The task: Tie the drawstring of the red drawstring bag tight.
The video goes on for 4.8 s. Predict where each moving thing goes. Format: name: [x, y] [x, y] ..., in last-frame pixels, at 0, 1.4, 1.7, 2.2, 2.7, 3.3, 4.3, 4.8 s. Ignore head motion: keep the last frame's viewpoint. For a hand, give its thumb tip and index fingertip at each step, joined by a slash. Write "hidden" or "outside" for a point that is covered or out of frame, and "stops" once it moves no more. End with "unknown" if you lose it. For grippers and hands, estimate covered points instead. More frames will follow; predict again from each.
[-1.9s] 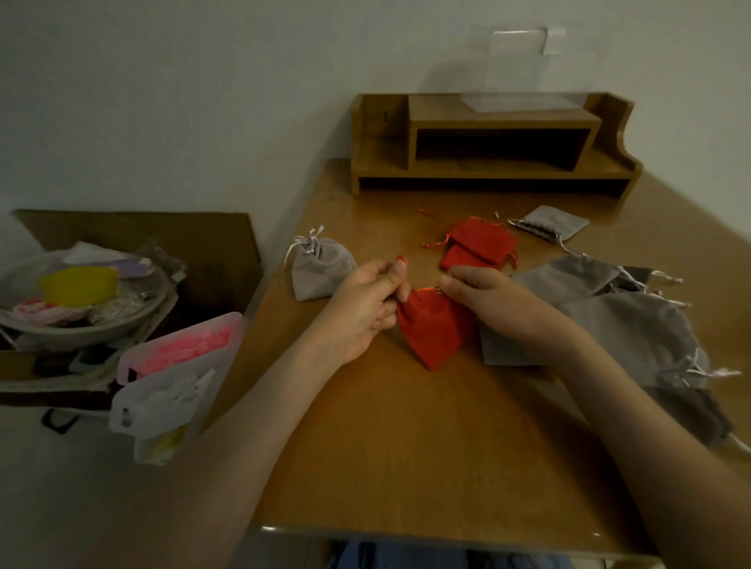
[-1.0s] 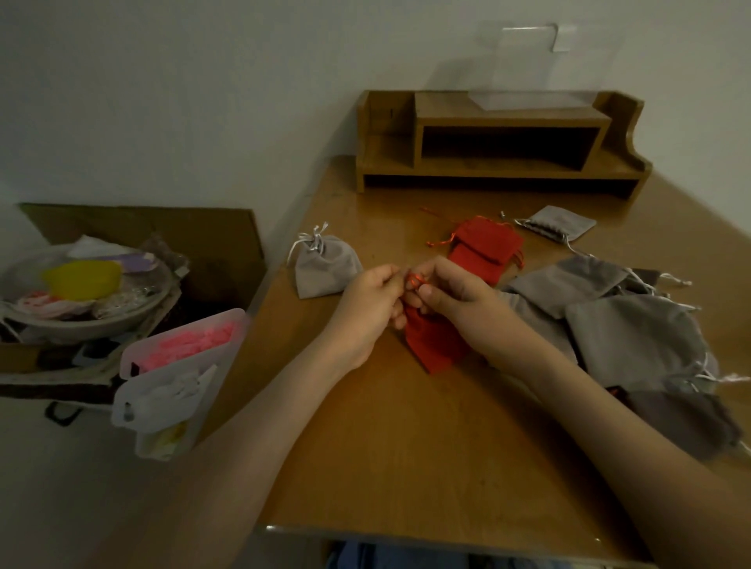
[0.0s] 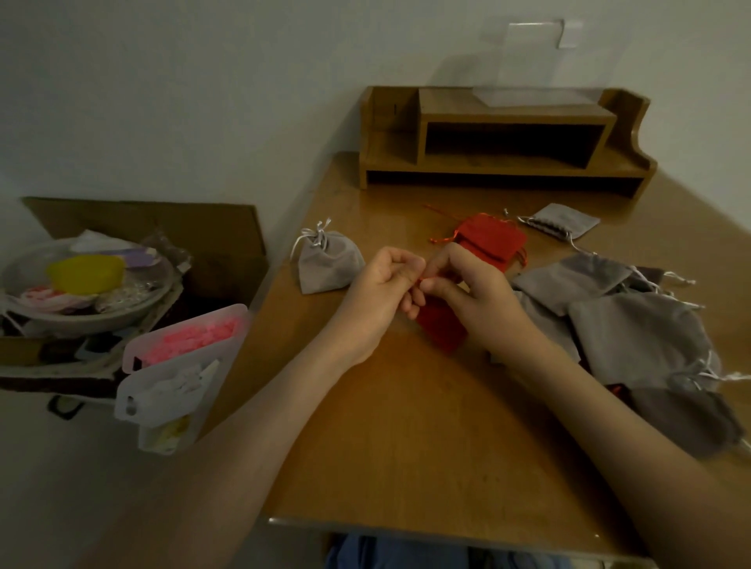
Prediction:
red drawstring bag: [441, 323] [455, 330] [456, 333] [456, 329] [444, 317] [416, 334] [432, 313] [478, 362]
left hand: [419, 260]/[422, 266] [435, 275]/[429, 279] [426, 268]/[422, 276] [421, 269]/[429, 275] [420, 266]/[428, 258] [411, 284]/[406, 284] [417, 263]/[428, 244] [452, 316]/[459, 311]
right hand: [421, 279]/[423, 278] [432, 269]/[428, 274] [431, 271]/[430, 276] [427, 268]/[429, 266] [457, 258]/[440, 260] [468, 286]/[461, 295] [464, 257]/[460, 251] [426, 280]/[434, 277]

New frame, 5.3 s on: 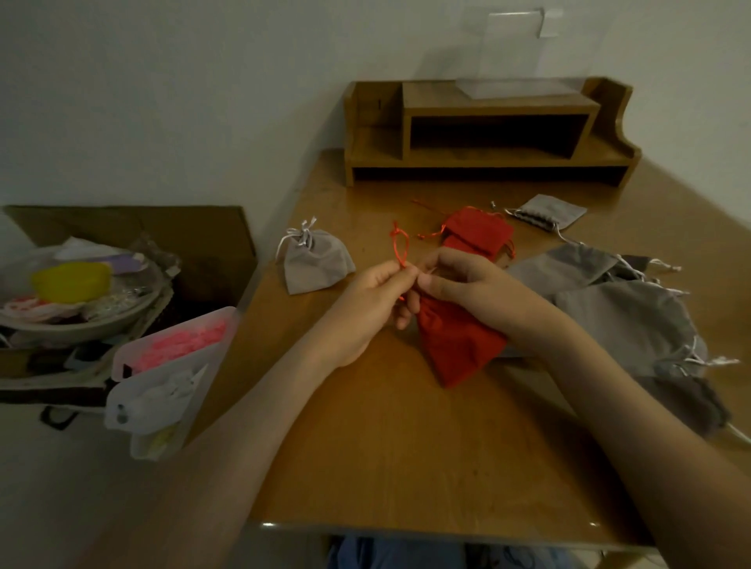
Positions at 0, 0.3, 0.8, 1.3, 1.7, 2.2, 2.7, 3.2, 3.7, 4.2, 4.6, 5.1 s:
red drawstring bag: [458, 339] [441, 344] [444, 341] [441, 339] [432, 338] [436, 332] [420, 335] [421, 337] [432, 311] [434, 308] [448, 336] [422, 338]
left hand: [416, 267]/[426, 286] [407, 267]/[424, 279] [414, 268]/[420, 281] [416, 259]/[427, 263] [415, 281]/[420, 285] [406, 265]/[416, 268] [402, 266]/[400, 262] [408, 271]/[402, 271] [414, 264]/[402, 271] [394, 255]/[385, 282] [420, 275]/[409, 302] [415, 261]/[413, 264]
right hand: [414, 276]/[412, 285] [419, 289]/[424, 301] [401, 286]/[403, 275] [416, 280]/[408, 255] [435, 265]/[425, 252] [417, 279]/[416, 285] [420, 275]/[408, 287] [412, 275]/[408, 279] [442, 251]/[440, 252] [472, 253]/[447, 252] [446, 244]/[428, 250] [406, 282]/[408, 286]

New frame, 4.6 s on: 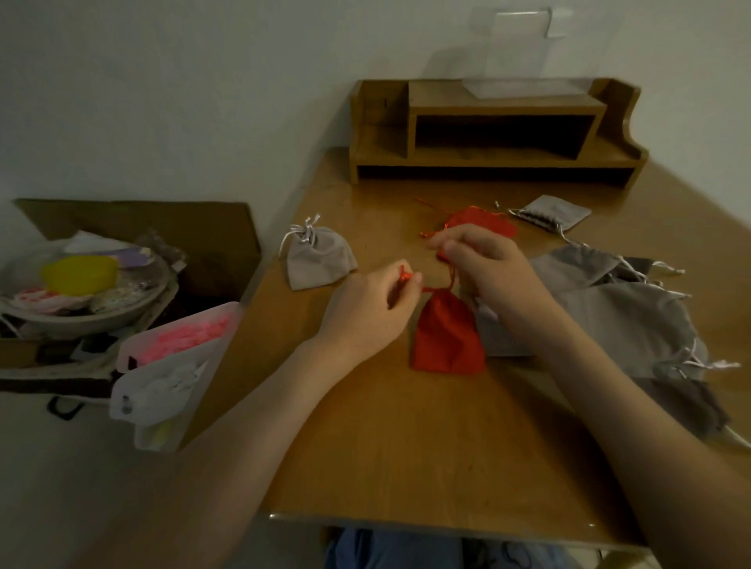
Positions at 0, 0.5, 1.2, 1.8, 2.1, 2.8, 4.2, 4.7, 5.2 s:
red drawstring bag: [447, 334] [422, 335] [424, 324] [397, 321] [397, 326] [393, 329] [388, 318] [393, 324] [405, 336]
left hand: [421, 273]/[409, 300] [416, 259]/[414, 261] [413, 266]/[416, 287] [414, 265]/[425, 270] [415, 267]/[425, 278] [420, 273]/[429, 283] [399, 257]/[398, 275] [393, 259]/[401, 252] [408, 265]/[416, 271]
right hand: [447, 242]/[430, 248] [407, 280]/[409, 284] [421, 258]/[411, 270] [423, 253]/[417, 253] [416, 257]/[426, 279] [419, 263]/[426, 274] [447, 269]/[437, 283] [418, 272]/[399, 266] [413, 276]/[414, 257]

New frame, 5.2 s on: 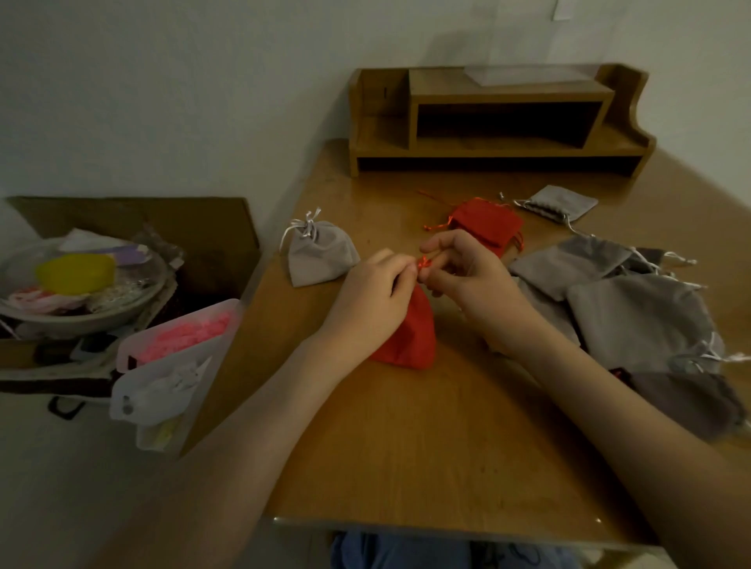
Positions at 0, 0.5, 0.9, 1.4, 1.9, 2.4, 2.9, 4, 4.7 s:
red drawstring bag: [412, 332] [412, 326] [412, 318] [403, 330] [412, 335] [405, 325] [414, 314] [424, 338] [413, 331]
left hand: [414, 260]/[422, 265] [419, 255]/[425, 277] [424, 256]/[429, 263] [424, 267]/[429, 269] [426, 277]/[439, 270] [421, 253]/[423, 256] [414, 246]/[426, 243] [416, 286]/[418, 282] [400, 282]/[404, 280]
right hand: [419, 270]/[419, 251] [419, 268]/[425, 265] [426, 260]/[429, 258] [430, 265]/[430, 261] [429, 263]/[426, 259] [415, 269]/[413, 278] [417, 263]/[418, 271] [419, 285]/[419, 293] [417, 273]/[415, 278]

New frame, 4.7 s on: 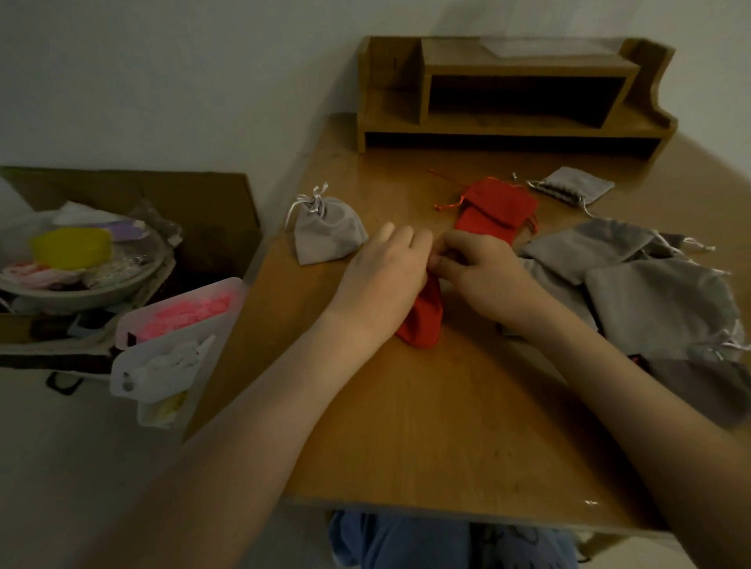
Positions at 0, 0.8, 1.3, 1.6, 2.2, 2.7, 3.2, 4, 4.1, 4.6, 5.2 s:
red drawstring bag: [424, 313] [428, 288] [425, 281] [426, 288] [349, 268] [371, 243] [363, 243] [347, 243] stops
red drawstring bag: [501, 202] [501, 202] [501, 202] [501, 202] [501, 202] [501, 202] [501, 202] [454, 202] [417, 220] [431, 268] [414, 296]
red drawstring bag: [481, 226] [481, 226] [481, 226] [481, 226] [481, 226] [481, 226] [487, 219] [467, 254] [461, 218] stops
left hand: [411, 263]/[416, 260] [436, 239]/[432, 244] [432, 236]/[425, 240] [423, 230]/[409, 245] [311, 213]/[296, 204] [338, 202]/[328, 201] [400, 246]/[421, 236] [421, 201]/[448, 237] [377, 179]/[434, 219] [408, 233]/[424, 230] [414, 215]/[409, 259]
right hand: [430, 253]/[427, 259] [440, 243]/[442, 249] [440, 238]/[439, 249] [448, 230]/[446, 243] [438, 250]/[429, 240] [429, 260]/[424, 250] [463, 246]/[467, 228] [485, 201]/[479, 198] [449, 225]/[445, 228] [449, 235]/[432, 239] [454, 220]/[425, 210]

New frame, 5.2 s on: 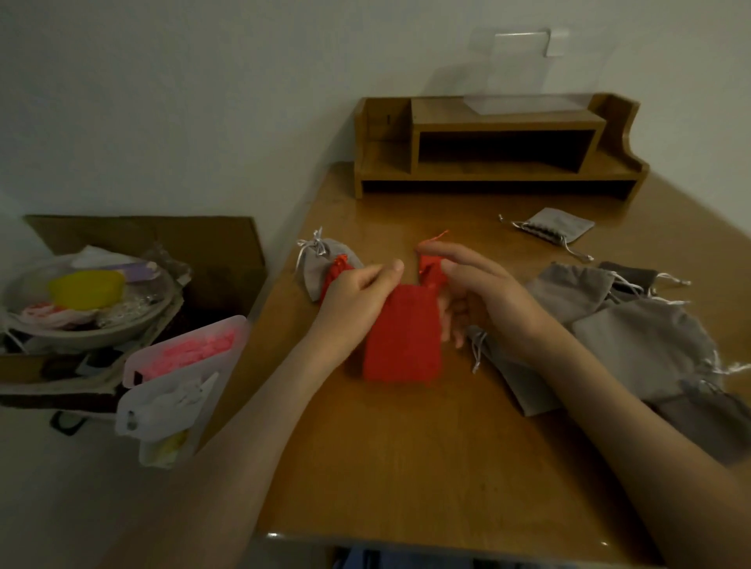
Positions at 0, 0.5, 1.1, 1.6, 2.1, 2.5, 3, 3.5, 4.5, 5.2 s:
red drawstring bag: [404, 333] [421, 326] [430, 363] [412, 357] [416, 333] [411, 336] [415, 353] [431, 357] [436, 362] [401, 336]
left hand: [401, 259]/[398, 299] [387, 259]/[385, 284] [416, 300]/[418, 305] [417, 278]/[418, 276] [418, 276]/[423, 286] [431, 280]/[428, 285] [427, 304]/[440, 304] [430, 302]/[439, 322] [435, 304]/[442, 310] [415, 266]/[427, 280]
right hand: [437, 264]/[411, 254] [453, 264]/[450, 283] [444, 261]/[425, 273] [419, 292]/[425, 302] [430, 266]/[420, 273] [427, 269]/[409, 271] [420, 288]/[427, 290] [425, 286]/[420, 285] [422, 288]/[420, 291] [425, 296]/[429, 309]

